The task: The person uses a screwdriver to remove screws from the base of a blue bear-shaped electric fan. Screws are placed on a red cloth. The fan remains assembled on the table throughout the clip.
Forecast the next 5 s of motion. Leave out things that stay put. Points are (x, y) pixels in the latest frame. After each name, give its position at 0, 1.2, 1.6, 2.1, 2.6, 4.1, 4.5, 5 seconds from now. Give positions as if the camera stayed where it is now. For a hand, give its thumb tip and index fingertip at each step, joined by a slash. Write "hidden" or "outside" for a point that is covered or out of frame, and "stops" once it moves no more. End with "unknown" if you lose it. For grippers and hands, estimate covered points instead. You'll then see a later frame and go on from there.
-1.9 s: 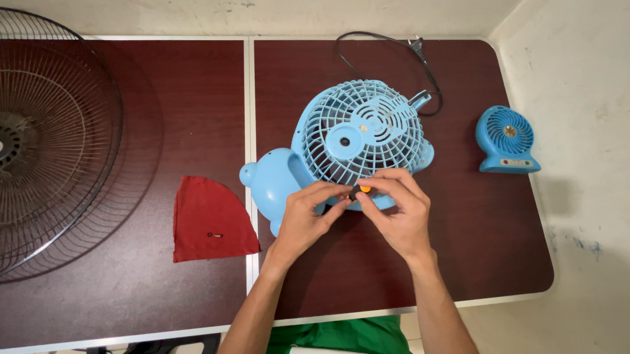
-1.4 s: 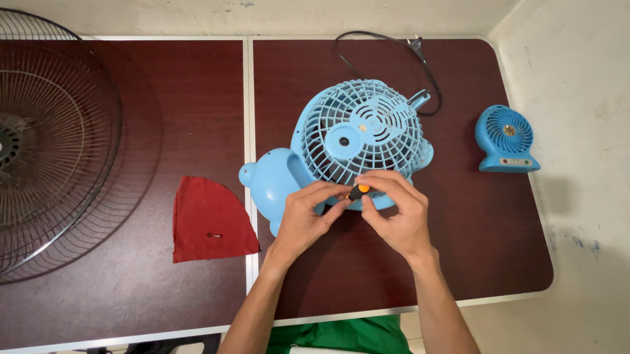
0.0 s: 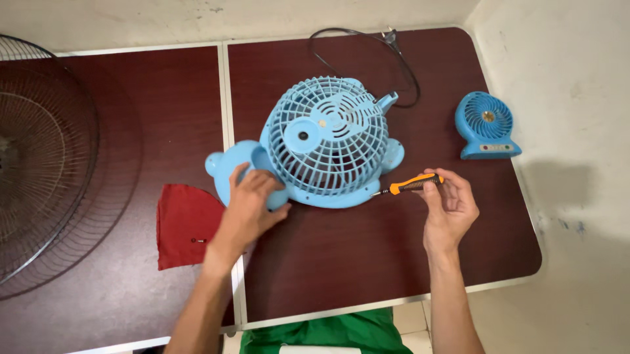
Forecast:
blue bear-shaped electric fan: (313, 148) (296, 139) stops
orange and black screwdriver: (411, 184) (339, 190) stops
left hand: (286, 210)/(281, 190) (327, 215)/(320, 200) (328, 214)/(322, 198) (327, 214)/(323, 197) (328, 204)/(323, 188) stops
right hand: (427, 183)/(437, 170) (339, 193)/(347, 179) (334, 195)/(337, 180) (325, 198)/(333, 178) (338, 196)/(332, 179) (339, 193)/(333, 182) (340, 190)/(336, 176) (335, 194)/(334, 179)

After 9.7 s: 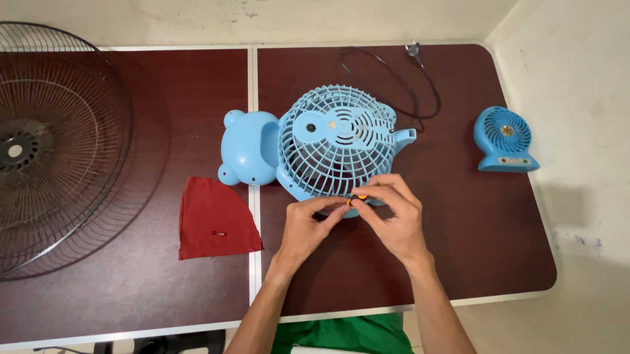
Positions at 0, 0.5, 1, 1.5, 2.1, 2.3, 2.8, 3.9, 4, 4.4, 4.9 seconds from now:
blue bear-shaped electric fan: (320, 148) (320, 148) (320, 148) (320, 148) (320, 148) (320, 148) (319, 147) (342, 141) (345, 141) (345, 136) (345, 136)
orange and black screwdriver: (356, 200) (355, 197) (356, 197) (356, 201) (358, 200) (369, 199) (408, 179) (348, 228) (350, 228) (362, 215) (326, 194)
left hand: (345, 209)/(345, 197) (344, 207)/(344, 198) (344, 209)/(344, 199) (345, 209)/(346, 198) (346, 212)/(346, 201) (342, 211)/(338, 202) (334, 209)/(306, 206) (294, 173)/(287, 152) (295, 171)/(288, 150) (294, 184)/(291, 178) (318, 209)/(314, 197)
right hand: (357, 201)/(358, 185) (360, 201)/(360, 186) (360, 200)/(360, 186) (361, 203)/(357, 190) (358, 204)/(360, 187) (373, 198)/(379, 183) (425, 171)/(428, 158) (366, 224)/(369, 212) (365, 225)/(369, 213) (369, 217)/(383, 203) (327, 195)/(335, 179)

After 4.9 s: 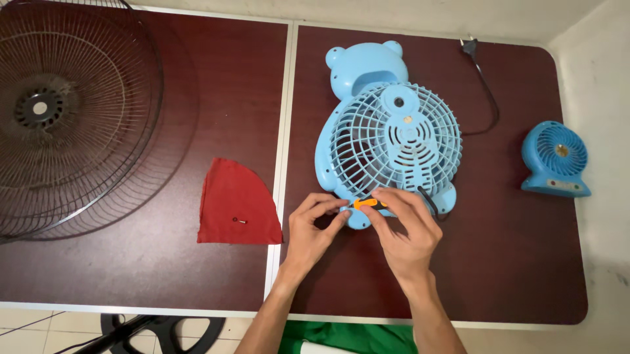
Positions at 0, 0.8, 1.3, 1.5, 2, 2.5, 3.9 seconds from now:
left hand: (348, 213)/(346, 200) (343, 207)/(350, 197) (354, 210)/(363, 192) (353, 212)/(361, 191) (358, 210)/(362, 194) (355, 208)/(352, 190) (358, 217)/(357, 198)
right hand: (364, 204)/(378, 190) (362, 207)/(373, 189) (360, 211)/(373, 193) (362, 211)/(366, 194) (367, 207)/(368, 189) (364, 206)/(358, 193) (368, 204)/(368, 191)

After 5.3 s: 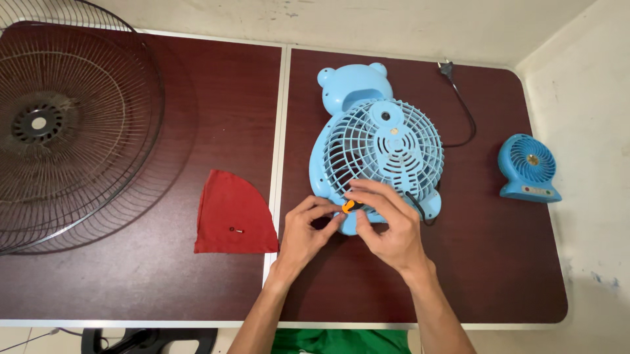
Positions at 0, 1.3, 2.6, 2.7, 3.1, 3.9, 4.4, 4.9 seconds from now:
orange and black screwdriver: (349, 206) (352, 208) (357, 207) (357, 204) (370, 203) (358, 237) (302, 231) (283, 225)
long silver screw: hidden hidden hidden hidden hidden (304, 223) (257, 219) (215, 216)
left hand: (342, 218)/(341, 207) (343, 219)/(342, 207) (340, 219)/(342, 208) (341, 217)/(342, 208) (342, 211)/(343, 205) (299, 226)/(302, 213) (224, 221)/(222, 211) (219, 218)/(212, 207)
right hand: (359, 209)/(352, 194) (352, 207)/(351, 191) (354, 210)/(351, 193) (358, 209)/(356, 189) (374, 211)/(381, 189) (365, 244)/(381, 237) (309, 237)/(320, 230) (290, 230)/(300, 223)

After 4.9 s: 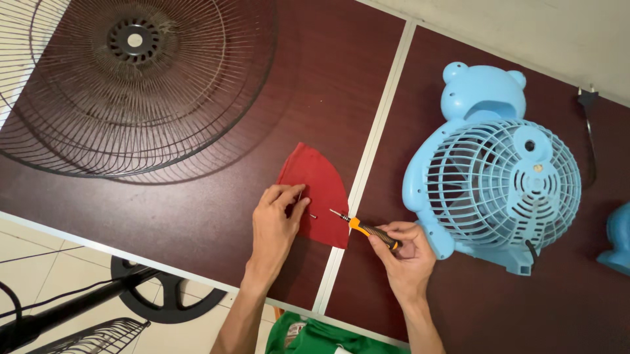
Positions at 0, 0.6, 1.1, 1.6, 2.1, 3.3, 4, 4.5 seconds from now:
blue bear-shaped electric fan: (492, 169) (492, 169) (489, 183) (491, 183) (519, 185) stops
orange and black screwdriver: (368, 230) (413, 258) (579, 296) (552, 262) (525, 303) (480, 269) (484, 273) (490, 276)
left hand: (306, 199)/(302, 185) (373, 225)/(371, 210) (489, 282)/(494, 258) (453, 268)/(446, 237) (448, 269)/(449, 239) (438, 268)/(441, 253) (455, 268)/(471, 253) (455, 266)/(469, 254)
right hand: (374, 238)/(391, 236) (419, 269)/(439, 266) (598, 321)/(596, 305) (572, 283)/(564, 267) (536, 314)/(563, 309) (467, 275)/(485, 256) (481, 280)/(490, 264) (488, 280)/(500, 268)

